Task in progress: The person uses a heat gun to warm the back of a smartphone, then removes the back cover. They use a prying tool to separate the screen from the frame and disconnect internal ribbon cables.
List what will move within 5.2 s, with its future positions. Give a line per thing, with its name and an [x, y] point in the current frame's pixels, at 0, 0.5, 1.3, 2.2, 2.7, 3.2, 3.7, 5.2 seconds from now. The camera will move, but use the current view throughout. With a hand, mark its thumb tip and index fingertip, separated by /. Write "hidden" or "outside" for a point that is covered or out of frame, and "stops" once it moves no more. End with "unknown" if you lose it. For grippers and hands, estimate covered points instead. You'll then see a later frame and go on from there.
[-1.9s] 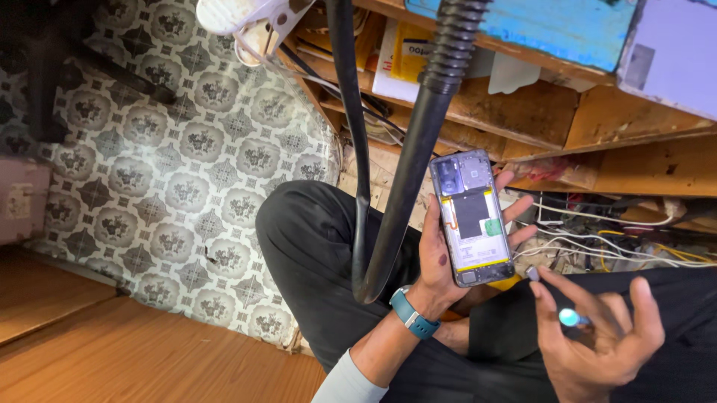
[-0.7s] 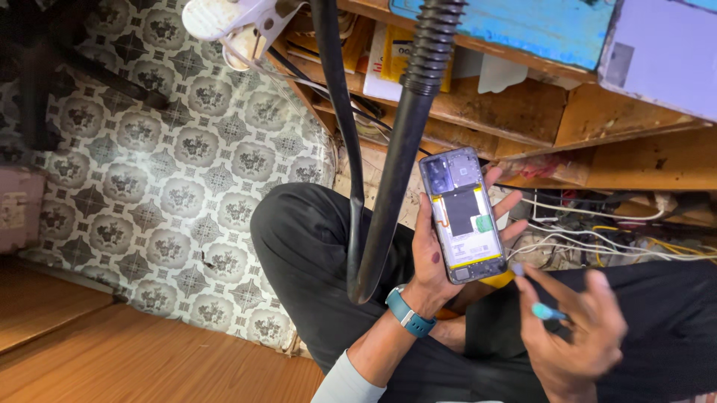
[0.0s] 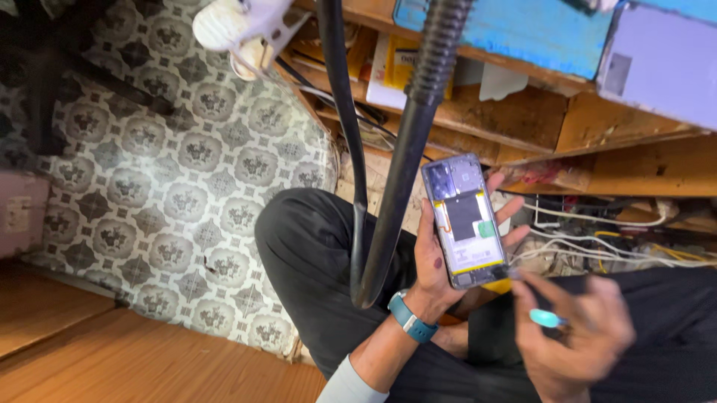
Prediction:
teal precision screwdriver: [550, 320] [519, 314] [574, 294] [554, 295] [520, 290] [522, 292] [528, 294] [565, 287]
small metal cover plate: [514, 273] [490, 277] [477, 242] [477, 240] [479, 241] [479, 242] [480, 241] [514, 275]
right hand: [517, 283]/[594, 279] [505, 289]/[563, 275] [556, 283]/[631, 280] [534, 283]/[598, 293] [514, 303]/[553, 301] [525, 300]/[557, 297] [515, 294]/[574, 302] [513, 285]/[561, 251]

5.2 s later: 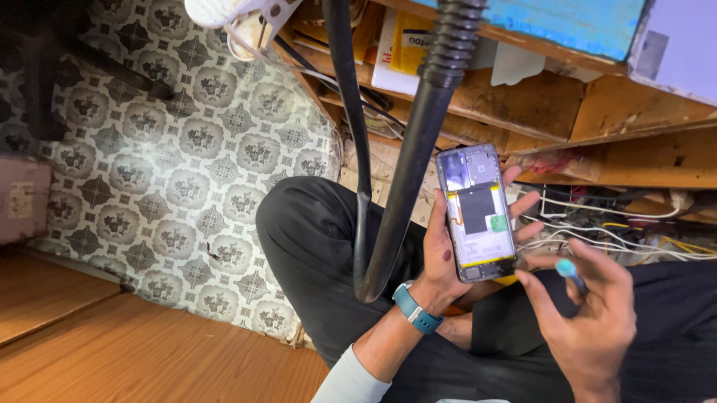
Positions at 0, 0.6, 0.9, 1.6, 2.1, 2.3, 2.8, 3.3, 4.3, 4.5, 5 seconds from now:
teal precision screwdriver: [574, 278] [575, 285] [559, 275] [497, 246] [518, 250] [511, 257] [558, 304] [568, 275] [549, 290] [547, 291] [539, 293]
small metal cover plate: [521, 265] [524, 268] [514, 260] [499, 246] [488, 236] [490, 236] [518, 267] [524, 247] [484, 230] stops
right hand: [520, 275]/[571, 241] [522, 280]/[570, 247] [515, 268]/[563, 235] [488, 253]/[495, 226] [501, 247]/[511, 216] [499, 246]/[522, 211] [515, 279]/[555, 246] [524, 256]/[576, 217] [525, 283]/[595, 291] [523, 282]/[594, 291] [517, 286]/[589, 296]

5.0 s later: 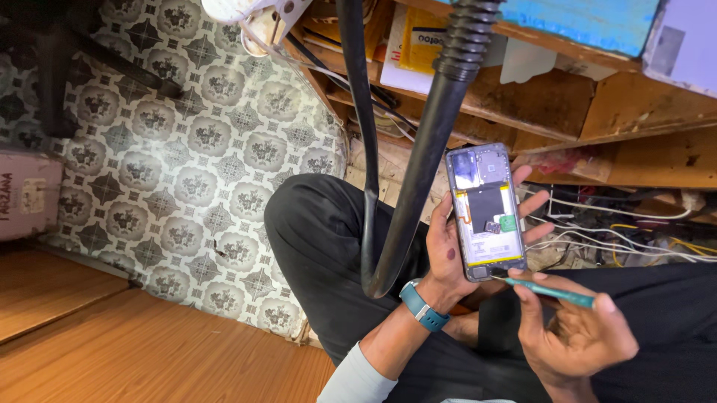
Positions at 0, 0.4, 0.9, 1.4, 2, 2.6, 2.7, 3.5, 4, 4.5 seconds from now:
teal precision screwdriver: [547, 291] [530, 303] [513, 315] [529, 301] [516, 292] [515, 287] [521, 286] [585, 267] [578, 280] [582, 269]
small metal cover plate: [493, 227] [492, 227] [495, 237] [497, 242] [494, 238] stops
right hand: [524, 284]/[597, 294] [507, 293]/[567, 316] [489, 301]/[528, 323] [543, 307]/[575, 312] [519, 298]/[546, 292] [524, 291]/[549, 288] [530, 289]/[556, 287] [554, 273]/[651, 268] [547, 278]/[629, 282] [549, 271]/[645, 267]

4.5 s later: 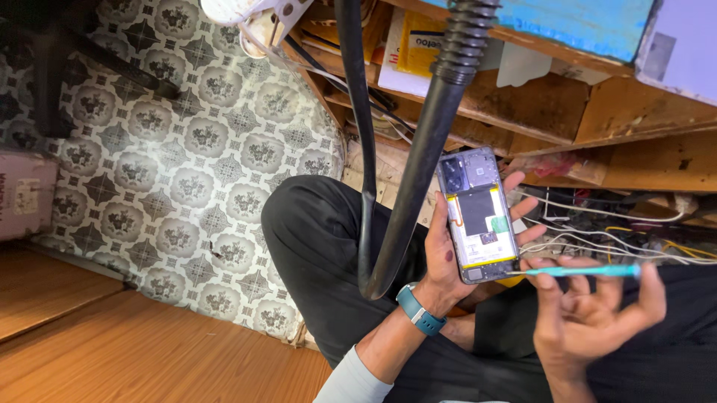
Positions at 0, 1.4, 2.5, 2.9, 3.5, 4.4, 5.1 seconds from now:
teal precision screwdriver: [576, 271] [506, 299] [496, 297] [494, 289] [496, 285] [512, 272] [505, 296]
right hand: [544, 272]/[637, 268] [489, 292]/[544, 304] [496, 303]/[526, 306] [503, 300]/[527, 291] [506, 288]/[530, 282] [498, 279]/[558, 262] [491, 294]/[541, 288]

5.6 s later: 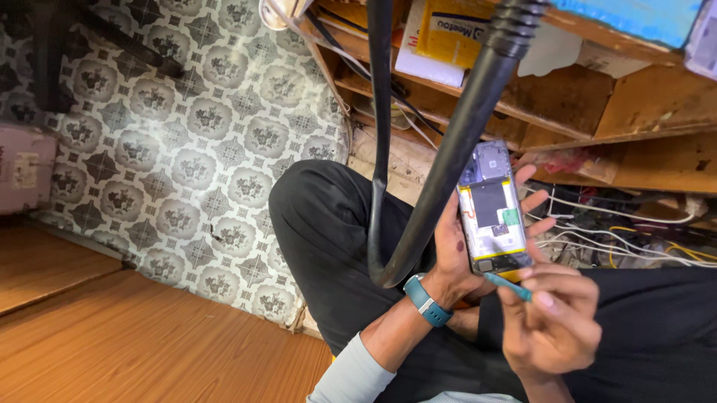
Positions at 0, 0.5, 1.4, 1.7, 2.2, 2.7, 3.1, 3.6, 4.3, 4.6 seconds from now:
teal precision screwdriver: [506, 284] [510, 288] [510, 283] [510, 284] [545, 264] [516, 281] [484, 277] [490, 271] [500, 270] [501, 276]
right hand: [502, 288]/[543, 283] [518, 290]/[555, 287] [512, 282]/[553, 277] [494, 282]/[550, 284] [517, 266]/[597, 259] [501, 280]/[539, 277] [484, 283]/[502, 284] [496, 280]/[517, 279] [505, 276]/[541, 271] [502, 277]/[538, 267]

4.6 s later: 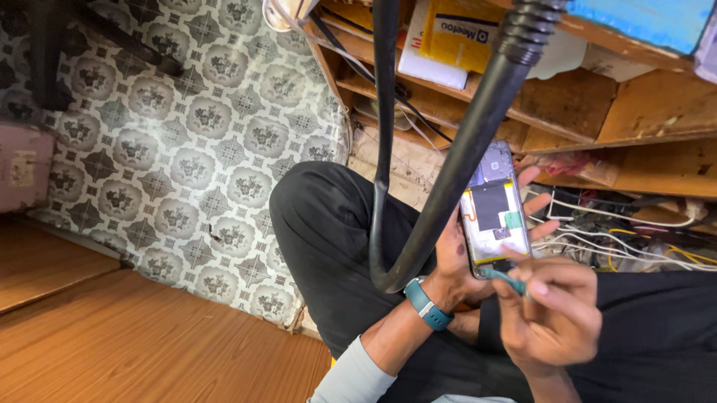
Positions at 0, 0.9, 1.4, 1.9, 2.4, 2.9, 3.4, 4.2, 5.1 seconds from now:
teal precision screwdriver: [503, 279] [523, 272] [616, 254] [534, 272] [515, 287] [572, 285] [544, 286] [537, 296] [553, 293]
small metal cover plate: [502, 233] [503, 231] [506, 235] [490, 258] [508, 261] [525, 265] hidden hidden [516, 266]
right hand: [503, 280]/[540, 270] [502, 275]/[562, 274] [557, 249]/[618, 229] [503, 267]/[534, 228] [497, 285]/[534, 251] [528, 277]/[594, 248] [532, 280]/[570, 239] [528, 282]/[567, 238] [532, 282]/[582, 240]

